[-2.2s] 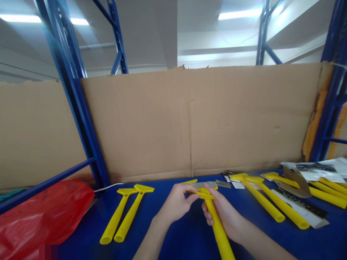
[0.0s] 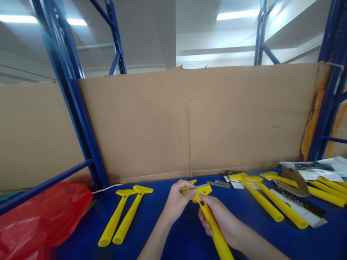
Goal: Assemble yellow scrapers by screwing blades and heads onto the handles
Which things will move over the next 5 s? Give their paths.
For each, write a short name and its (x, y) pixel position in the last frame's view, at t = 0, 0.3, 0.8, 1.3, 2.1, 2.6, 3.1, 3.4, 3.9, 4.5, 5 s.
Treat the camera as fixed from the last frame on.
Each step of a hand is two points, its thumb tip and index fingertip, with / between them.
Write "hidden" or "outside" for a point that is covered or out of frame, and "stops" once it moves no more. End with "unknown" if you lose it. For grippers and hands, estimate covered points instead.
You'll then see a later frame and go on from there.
yellow scraper with blade: (211, 220) (212, 221) (217, 220) (220, 217) (220, 218) (219, 218) (216, 220) (215, 220) (214, 220) (218, 221) (223, 220)
left hand: (198, 189)/(196, 189) (198, 192)/(195, 184) (190, 180)/(191, 182) (214, 220)/(214, 219) (218, 242)/(221, 237) (214, 239)/(216, 234) (193, 186)/(192, 187) (194, 187)/(194, 188) (196, 190)/(194, 188) (196, 189)/(198, 186) (195, 192)/(202, 190)
right hand: (199, 192)/(196, 199) (199, 194)/(197, 200) (205, 190)/(201, 194) (209, 185)/(205, 189) (208, 186)/(204, 189) (208, 185)/(204, 189) (204, 190)/(200, 195) (201, 192)/(199, 196) (201, 193)/(199, 197) (203, 190)/(200, 196) (205, 189)/(200, 197)

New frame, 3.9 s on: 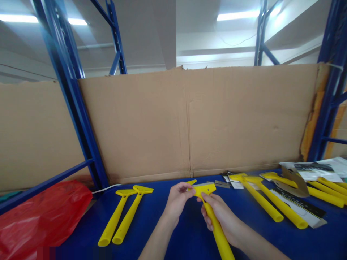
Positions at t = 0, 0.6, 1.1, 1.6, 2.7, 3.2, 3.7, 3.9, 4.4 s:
yellow scraper with blade: (214, 220) (218, 221) (223, 221) (201, 172) (184, 169) (186, 170) (195, 172) (201, 173) (206, 175)
left hand: (196, 190)/(194, 188) (196, 189)/(198, 186) (195, 192)/(202, 190) (192, 191)/(196, 190) (187, 192)/(189, 189) (190, 194)/(192, 191) (199, 197)/(198, 194) (202, 200)/(202, 199) (203, 202)/(205, 202)
right hand: (201, 193)/(199, 197) (203, 191)/(200, 196) (205, 190)/(200, 197) (206, 183)/(198, 189) (227, 224)/(217, 230) (208, 205)/(204, 211) (197, 202)/(199, 204) (199, 200)/(199, 205) (202, 199)/(199, 203)

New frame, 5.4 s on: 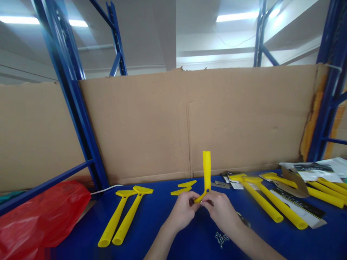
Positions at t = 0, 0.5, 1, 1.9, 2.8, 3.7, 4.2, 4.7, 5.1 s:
yellow scraper with blade: (208, 177) (207, 176) (196, 173) (181, 170) stops
cream and black screwdriver: (242, 219) (242, 219) (230, 210) (212, 195) (207, 198) (203, 192) (202, 192) (203, 191) (203, 189)
left hand: (203, 203)/(205, 203) (202, 203)/(205, 203) (199, 199)/(200, 196) (184, 191)/(187, 187) (186, 191)/(186, 190) (181, 192)/(184, 189) stops
right hand: (204, 200)/(200, 205) (204, 198)/(209, 204) (208, 192)/(210, 198) (219, 202)/(216, 201) (212, 200)/(207, 200) (212, 193)/(210, 183) (211, 193)/(209, 181) (210, 183)/(209, 183) (213, 187)/(210, 174)

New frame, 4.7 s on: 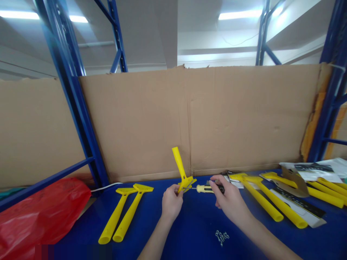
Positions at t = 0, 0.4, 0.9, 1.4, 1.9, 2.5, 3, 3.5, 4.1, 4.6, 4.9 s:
right hand: (211, 182)/(209, 181) (214, 186)/(211, 173) (213, 191)/(207, 174) (209, 193)/(206, 174) (209, 186)/(207, 177) (209, 186)/(207, 179) (209, 189)/(208, 176) (212, 194)/(205, 180) (212, 196)/(208, 178) (209, 183)/(206, 186) (211, 190)/(208, 182)

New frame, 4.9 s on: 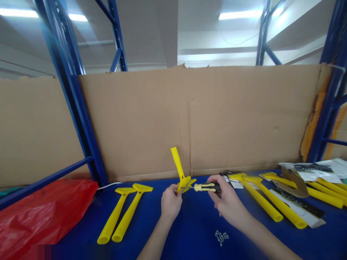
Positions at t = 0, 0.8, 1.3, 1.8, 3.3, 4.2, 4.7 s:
right hand: (210, 190)/(207, 182) (206, 188)/(205, 188) (208, 186)/(206, 182) (209, 188)/(206, 185) (211, 193)/(206, 178) (209, 184)/(206, 183) (210, 186)/(207, 181)

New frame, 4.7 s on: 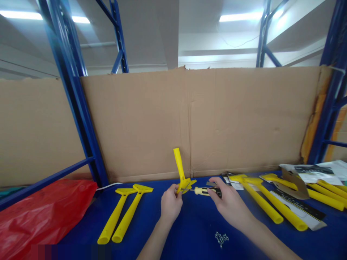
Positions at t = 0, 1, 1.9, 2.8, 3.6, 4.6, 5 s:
yellow scraper with blade: (181, 171) (180, 171) (182, 171) (174, 168) (214, 191) (224, 208) (223, 203)
cream and black screwdriver: (202, 191) (202, 193) (202, 191) (206, 195) stops
left hand: (178, 193)/(181, 190) (179, 192)/(181, 190) (179, 193)/(181, 191) (179, 187)/(180, 186) (186, 190)/(192, 189) (190, 189)/(192, 183) (202, 201)/(202, 206)
right hand: (210, 187)/(207, 182) (209, 191)/(208, 181) (209, 188)/(206, 189) (214, 202)/(212, 199) (215, 203)/(211, 193) (208, 192)/(208, 196) (210, 187)/(211, 191)

